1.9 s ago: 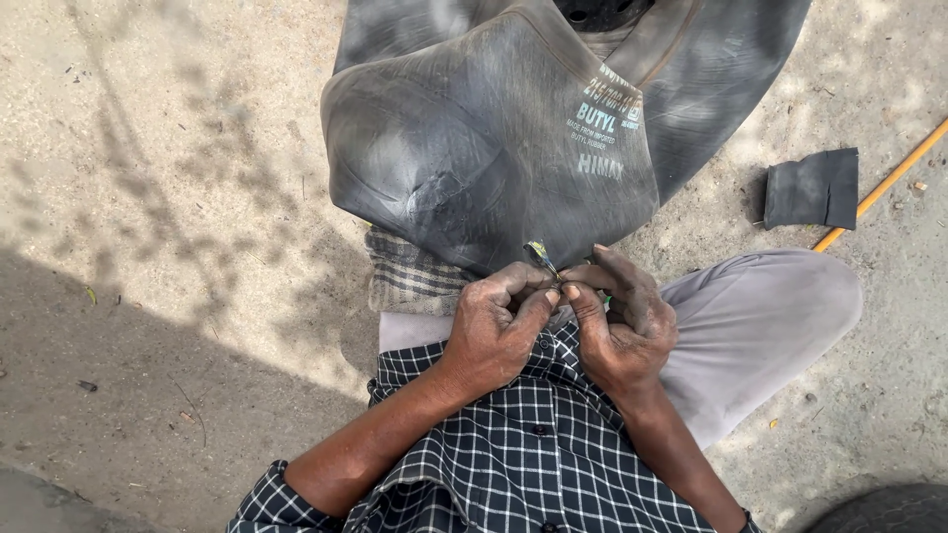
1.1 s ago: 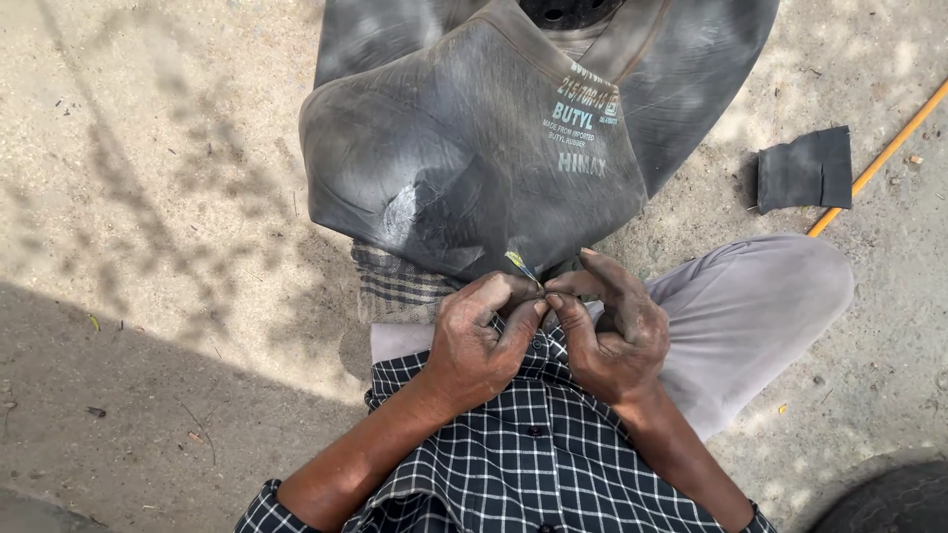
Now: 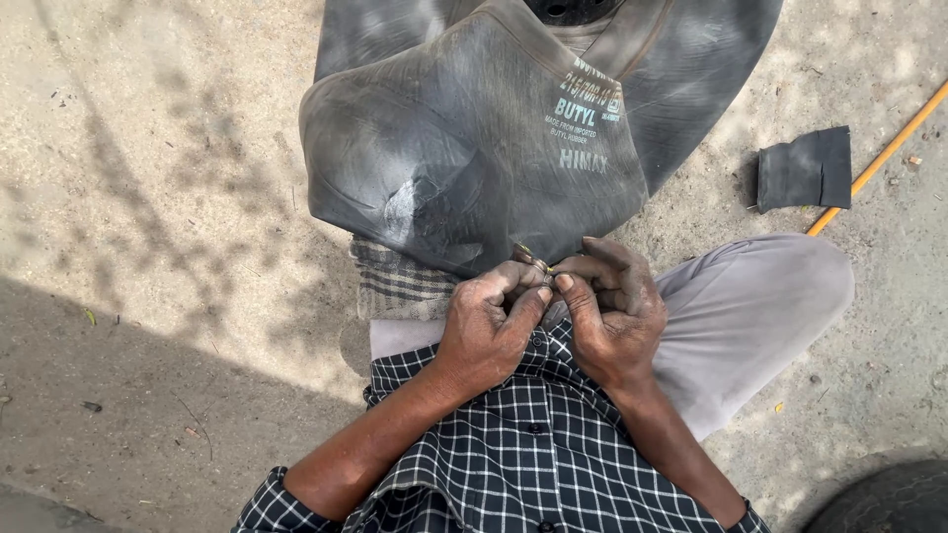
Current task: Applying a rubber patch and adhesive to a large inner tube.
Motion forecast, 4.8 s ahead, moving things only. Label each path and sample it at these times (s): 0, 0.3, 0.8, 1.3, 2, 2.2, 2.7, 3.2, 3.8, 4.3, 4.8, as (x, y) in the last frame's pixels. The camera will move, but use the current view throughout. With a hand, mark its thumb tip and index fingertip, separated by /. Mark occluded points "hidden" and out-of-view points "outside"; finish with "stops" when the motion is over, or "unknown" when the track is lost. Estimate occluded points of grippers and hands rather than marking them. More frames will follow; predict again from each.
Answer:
round black rubber patch with yellow-printed film: (535, 262) (536, 259) (536, 256) (535, 258) (541, 256) (549, 260) (565, 272) (563, 265) (570, 265) (576, 269) (614, 220)
silver foil patch backing: hidden hidden hidden hidden hidden hidden (554, 268) (554, 265) (553, 267) (564, 275) (563, 301)
left hand: (544, 292)/(549, 292) (544, 290)/(551, 286) (546, 289)/(552, 282) (547, 293)/(554, 283) (549, 287)/(555, 284) (550, 287)/(556, 281) (548, 284)/(550, 282) (545, 278)/(550, 283) (550, 283)/(552, 288) (555, 292)/(555, 299) (541, 310)/(538, 322)
right hand: (562, 276)/(588, 240) (561, 274)/(583, 237) (563, 268)/(583, 234) (560, 270)/(577, 235) (565, 270)/(579, 234) (567, 266)/(582, 235) (586, 260)/(594, 227) (571, 270)/(586, 240) (573, 273)/(593, 225) (591, 254)/(613, 223) (643, 199)/(671, 177)

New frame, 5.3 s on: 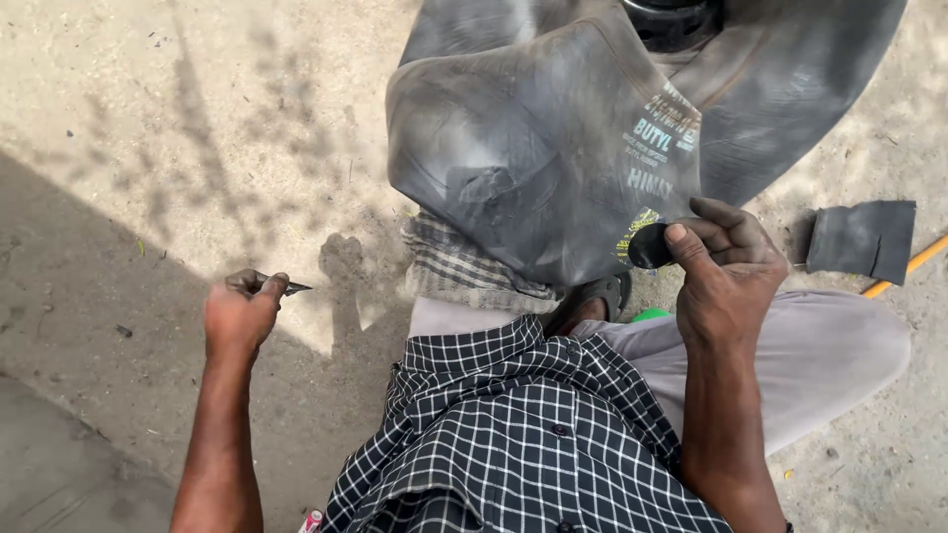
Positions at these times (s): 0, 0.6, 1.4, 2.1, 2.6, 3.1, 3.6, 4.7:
round black rubber patch with yellow-printed film: (647, 244) (574, 321) (573, 315) (577, 297) hidden hidden hidden hidden
silver foil patch backing: (295, 287) (355, 393) stops
left hand: (281, 280)/(275, 292) (536, 283)/(568, 285) (554, 298)/(557, 260) (513, 287)/(503, 252) (483, 278)/(475, 250) (461, 251)/(445, 228) (439, 259)/(417, 239) (450, 252)/(433, 232)
right hand: (669, 229)/(691, 203) (599, 324)/(620, 326) (610, 352)/(635, 307) (609, 296)/(615, 264) (721, 237)/(726, 218) (591, 316)/(599, 298) (567, 299)/(571, 281) (649, 332)/(646, 306)

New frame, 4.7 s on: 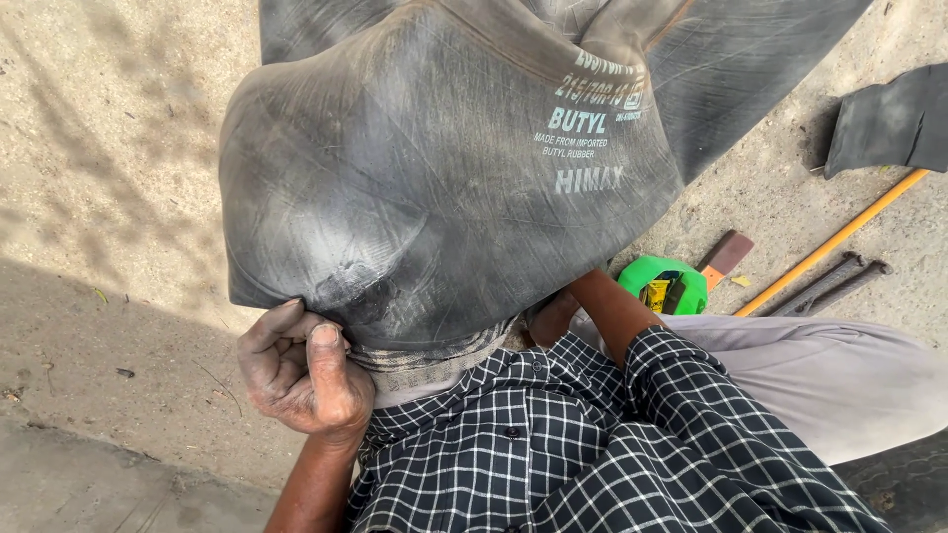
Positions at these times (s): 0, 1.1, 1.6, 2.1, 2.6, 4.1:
round black rubber patch with yellow-printed film: hidden (624, 331) (527, 455) (524, 489) (497, 518) (543, 355)
left hand: (321, 328)/(293, 307) (336, 365)/(318, 348) (490, 482)/(502, 425) (477, 500)/(501, 469) (418, 456)/(490, 437) (318, 373)/(295, 329)
right hand: (632, 289)/(626, 257) (652, 314)/(654, 314) (578, 441)/(576, 423) (584, 483)/(579, 453) outside (582, 363)/(596, 317)

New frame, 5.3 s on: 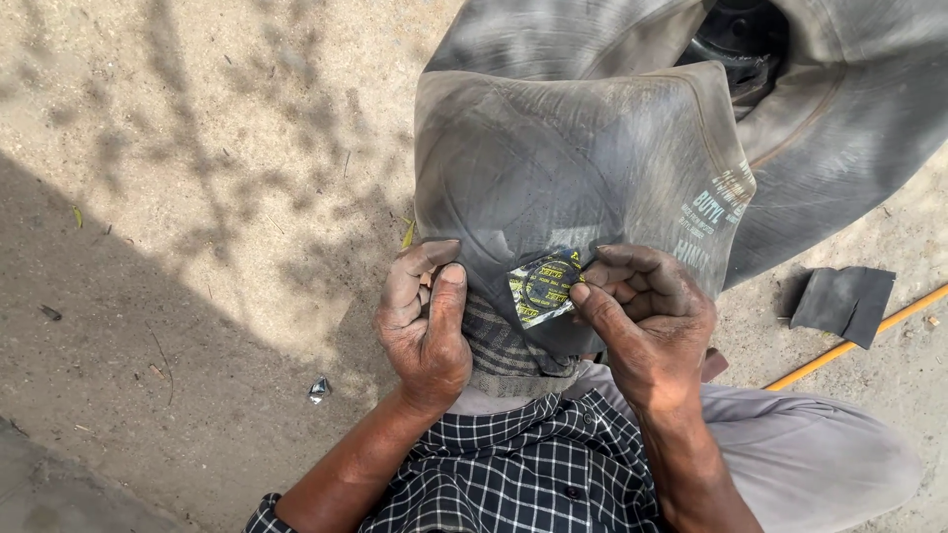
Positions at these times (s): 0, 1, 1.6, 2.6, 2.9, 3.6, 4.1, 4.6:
round black rubber patch with yellow-printed film: (547, 286) (540, 282) (529, 272) (534, 283) (539, 274) (523, 267) (536, 272) (537, 279)
left hand: (455, 271)/(454, 248) (450, 269)/(453, 252) (460, 257)/(450, 235) (463, 258)/(448, 231) (464, 256)/(452, 225) (476, 268)/(461, 231) (474, 275)/(455, 225) (481, 277)/(449, 224)
right hand: (586, 289)/(603, 252) (535, 289)/(650, 172) (501, 293)/(594, 154) (529, 316)/(589, 190) (495, 268)/(576, 162) (488, 255)/(557, 145) (491, 292)/(565, 172) (530, 314)/(586, 204)

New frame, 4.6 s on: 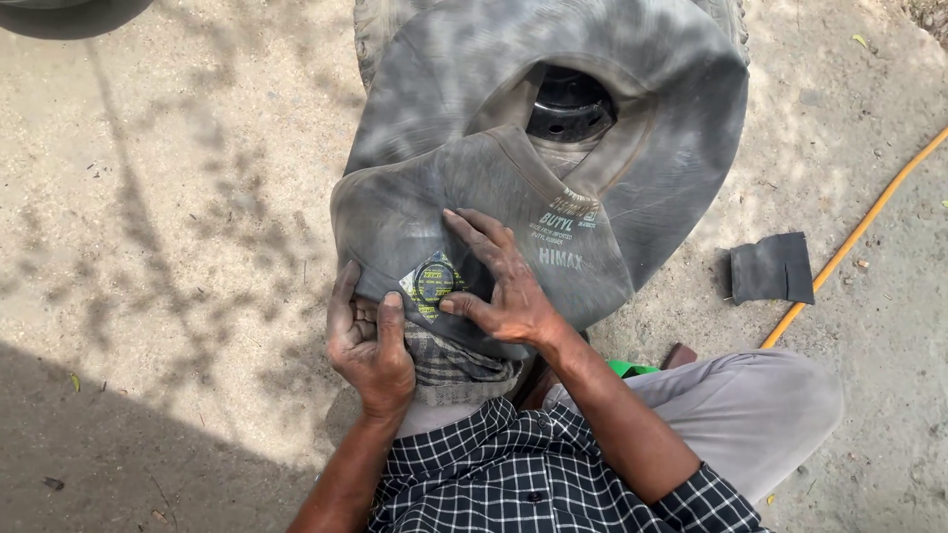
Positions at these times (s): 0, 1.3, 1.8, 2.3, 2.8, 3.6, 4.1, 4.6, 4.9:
left hand: (392, 297)/(359, 266) (404, 298)/(373, 263) (405, 292)/(376, 256) (426, 289)/(375, 255) (398, 280)/(374, 251) (390, 287)/(368, 254) (393, 284)/(373, 253) (402, 300)/(378, 267) (406, 304)/(384, 269)
right hand: (439, 314)/(449, 218) (439, 320)/(451, 222) (455, 271)/(456, 215) (442, 265)/(440, 213) (413, 281)/(425, 203) (406, 290)/(425, 198) (441, 302)/(455, 214) (455, 279)/(455, 217) (422, 296)/(444, 219)

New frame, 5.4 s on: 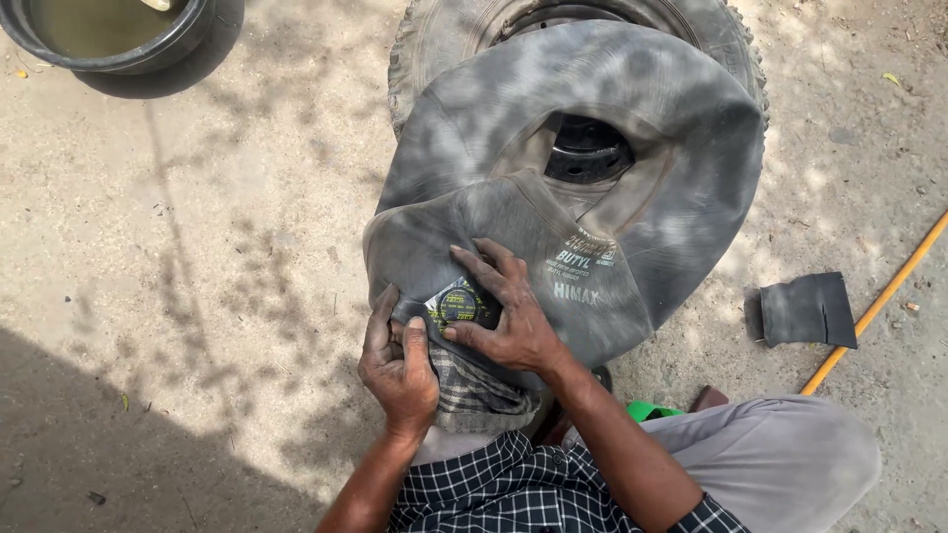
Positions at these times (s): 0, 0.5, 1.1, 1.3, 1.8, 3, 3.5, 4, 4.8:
right hand: (444, 339)/(457, 254) (468, 325)/(472, 256) (457, 319)/(457, 255) (432, 322)/(440, 247) (462, 296)/(459, 250) (456, 285)/(453, 244) (435, 304)/(437, 256) (420, 326)/(423, 264) (441, 300)/(438, 263)

